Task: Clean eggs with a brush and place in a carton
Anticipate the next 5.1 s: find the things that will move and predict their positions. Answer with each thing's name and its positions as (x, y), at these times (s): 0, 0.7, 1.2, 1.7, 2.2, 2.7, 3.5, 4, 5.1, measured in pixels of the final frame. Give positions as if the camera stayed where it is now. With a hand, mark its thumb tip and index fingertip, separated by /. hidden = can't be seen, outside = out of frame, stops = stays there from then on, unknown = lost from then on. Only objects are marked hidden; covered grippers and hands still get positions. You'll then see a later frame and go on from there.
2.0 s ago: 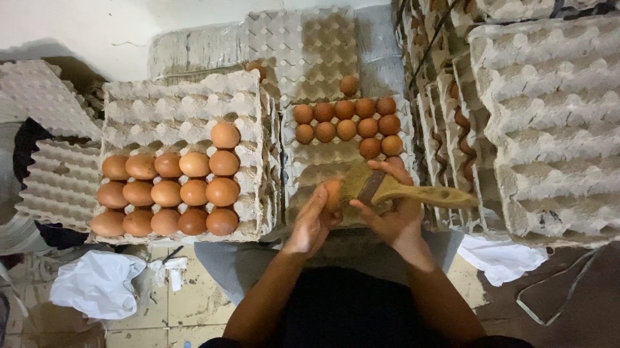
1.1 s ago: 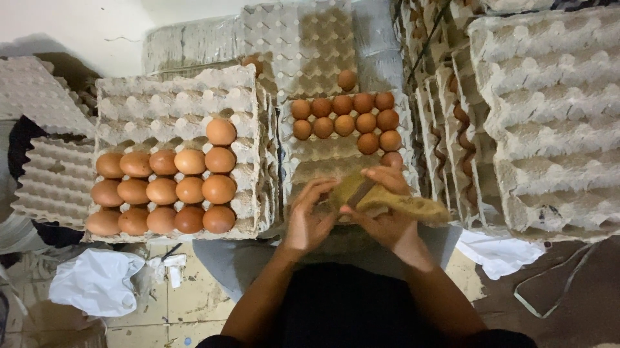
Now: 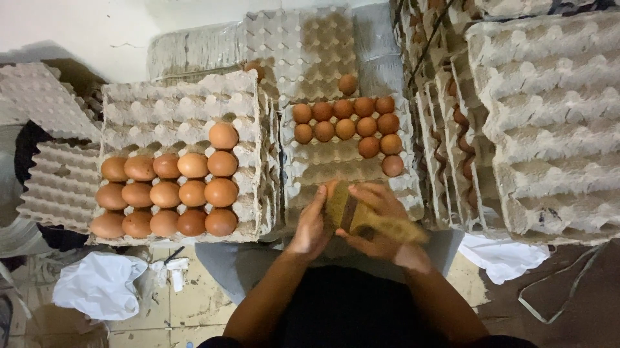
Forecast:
wooden-handled brush: (370, 218) (408, 176) (408, 176) (396, 190) (400, 192) (401, 195) (408, 199) (415, 190) (390, 193)
brown egg: (330, 190) (343, 192) (336, 205) (171, 138) (186, 140) (192, 139) stops
brown egg: (368, 147) (368, 147) (368, 147) (368, 147) (368, 147) (368, 147) (370, 149) (347, 167) (331, 198)
left hand: (325, 188)/(344, 179) (351, 207)/(343, 181) (347, 222)/(332, 196) (185, 153)/(160, 129) (179, 151)/(188, 130) (159, 128)/(157, 96) (367, 160)/(369, 141) (347, 172)/(345, 149) (322, 196)/(333, 181)
right hand: (338, 227)/(348, 201) (366, 190)/(400, 154) (368, 184)/(403, 153) (361, 201)/(387, 170) (367, 203)/(392, 173) (366, 204)/(391, 175) (385, 204)/(394, 186) (398, 201)/(408, 185) (369, 191)/(377, 187)

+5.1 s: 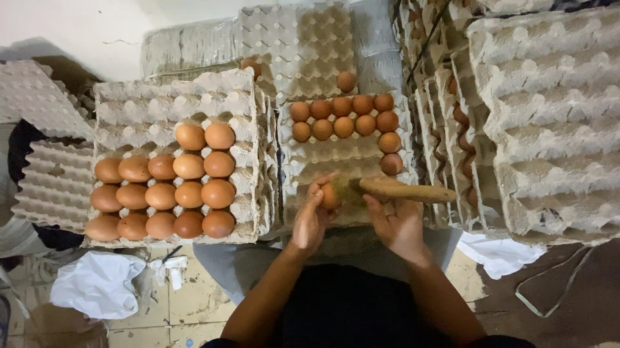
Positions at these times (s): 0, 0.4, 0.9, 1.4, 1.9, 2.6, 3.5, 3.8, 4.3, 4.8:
wooden-handled brush: (389, 189) (379, 207) (379, 203) (384, 202) (381, 210) (390, 205) (382, 209) (396, 199) (399, 192) (391, 204)
left hand: (321, 193)/(331, 178) (323, 196)/(332, 177) (318, 196)/(327, 175) (313, 190)/(325, 173) (316, 193)/(323, 176) (321, 199)/(326, 178) (317, 194)/(329, 171) (321, 198)/(327, 175) (338, 213)/(329, 186) (323, 200)/(325, 184)
right hand: (368, 188)/(376, 184) (356, 203)/(360, 198) (360, 205)/(364, 195) (364, 205)/(372, 194) (364, 215)/(371, 204) (370, 208)/(377, 197) (360, 217)/(368, 205) (371, 200)/(382, 189) (375, 200)/(383, 188) (368, 208)/(376, 200)

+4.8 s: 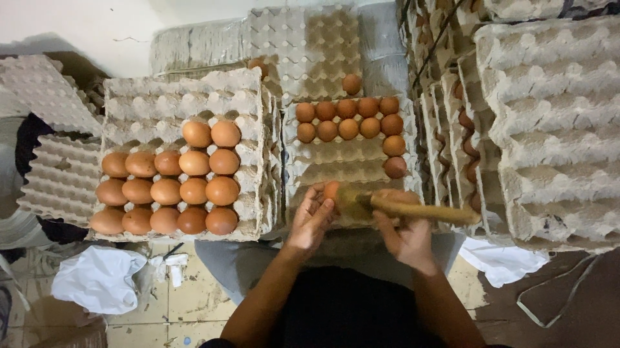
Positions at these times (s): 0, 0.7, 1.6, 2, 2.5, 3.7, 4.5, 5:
wooden-handled brush: (399, 207) (387, 216) (381, 216) (383, 211) (378, 212) (390, 205) (411, 204) (400, 217)
brown egg: (332, 192) (330, 190) (150, 125) (163, 134) (171, 135) stops
brown egg: (326, 130) (326, 130) (326, 130) (326, 130) (326, 130) (336, 150) (341, 188) (345, 194)
left hand: (329, 201)/(331, 186) (319, 195)/(328, 189) (154, 140)/(149, 112) (159, 144)/(166, 122) (221, 196)/(214, 163) (347, 162)/(327, 133) (346, 197)/(347, 176) (329, 192)/(352, 178)
right hand: (376, 211)/(384, 203) (365, 217)/(372, 205) (362, 223)/(359, 210) (369, 220)/(364, 208) (362, 222)/(358, 210) (377, 211)/(383, 200) (386, 202)/(397, 193) (373, 213)/(382, 204)

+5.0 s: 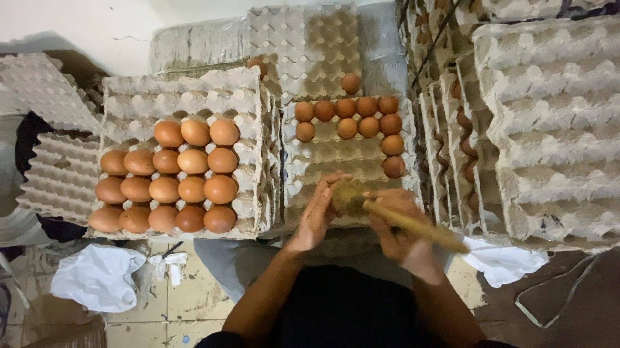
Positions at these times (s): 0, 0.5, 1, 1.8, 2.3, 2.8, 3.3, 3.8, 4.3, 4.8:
wooden-handled brush: (395, 216) (386, 226) (389, 211) (402, 213) (415, 198) (386, 209) (401, 202) (402, 208) (416, 196) (394, 205)
brown egg: (340, 192) (340, 192) (343, 189) (344, 190) (340, 193) (341, 192) (334, 192) (335, 189) (339, 212) (126, 120)
left hand: (325, 192)/(348, 178) (326, 192)/(344, 178) (337, 187)/(350, 172) (333, 190)/(350, 186) (347, 212)/(335, 179) (344, 203)/(338, 183) (326, 197)/(334, 177) (326, 190)/(336, 171) (339, 226)/(335, 197) (133, 132)/(107, 109)
right hand: (369, 212)/(377, 203) (364, 228)/(368, 217) (370, 211)/(376, 200) (379, 217)/(388, 209) (389, 204)/(399, 193) (363, 213)/(371, 202) (377, 202)/(387, 192) (376, 208)/(386, 199) (388, 197)/(394, 193) (374, 209)/(376, 197)

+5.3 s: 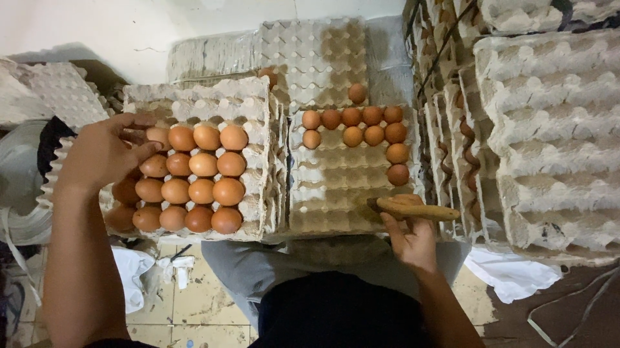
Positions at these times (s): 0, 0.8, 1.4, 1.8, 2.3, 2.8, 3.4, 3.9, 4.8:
wooden-handled brush: (403, 208) (392, 213) (407, 222) (404, 221) (398, 215) (417, 220) (423, 191) (406, 213) (410, 206)
brown egg: (398, 174) (398, 174) (405, 175) (390, 162) (346, 170) (354, 185) (356, 193) (349, 193) (348, 198)
left hand: (155, 146)/(153, 123) (356, 213)/(359, 205) (402, 171)/(401, 170) (395, 171)/(389, 148) (359, 186)/(344, 155) (355, 197)/(354, 176) (357, 205)/(359, 177) (338, 197)/(354, 177) (338, 198)/(353, 189)
right hand: (385, 212)/(383, 203) (383, 215)/(384, 210) (393, 220)/(394, 211) (386, 217)/(390, 209) (391, 215)/(389, 207) (401, 218)/(394, 203) (402, 201)/(408, 193) (384, 216)/(386, 208) (395, 205)/(395, 198)

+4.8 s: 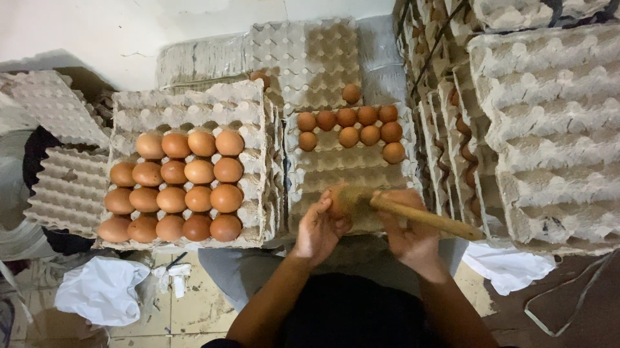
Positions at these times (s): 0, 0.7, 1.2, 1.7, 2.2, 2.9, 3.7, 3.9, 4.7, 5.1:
wooden-handled brush: (399, 209) (413, 216) (412, 207) (391, 222) (396, 216) (409, 208) (412, 206) (421, 202) (404, 208) (400, 210)
brown egg: (338, 202) (340, 197) (341, 199) (338, 196) (339, 199) (340, 198) (339, 212) (305, 271) (113, 157) (114, 156)
left hand: (329, 202)/(343, 192) (338, 208)/(337, 181) (346, 213)/(340, 186) (325, 200)/(341, 186) (329, 203)/(345, 189) (342, 212)/(339, 183) (345, 225)/(340, 199) (304, 295)/(310, 253) (116, 166)/(115, 150) (86, 154)/(73, 131)
right hand: (384, 208)/(383, 201) (386, 220)/(387, 211) (384, 211)/(385, 205) (370, 224)/(369, 213) (374, 218)/(377, 209) (384, 213)/(382, 208) (390, 211)/(391, 205) (399, 214)/(403, 198) (388, 219)/(392, 209) (386, 223)/(393, 208)

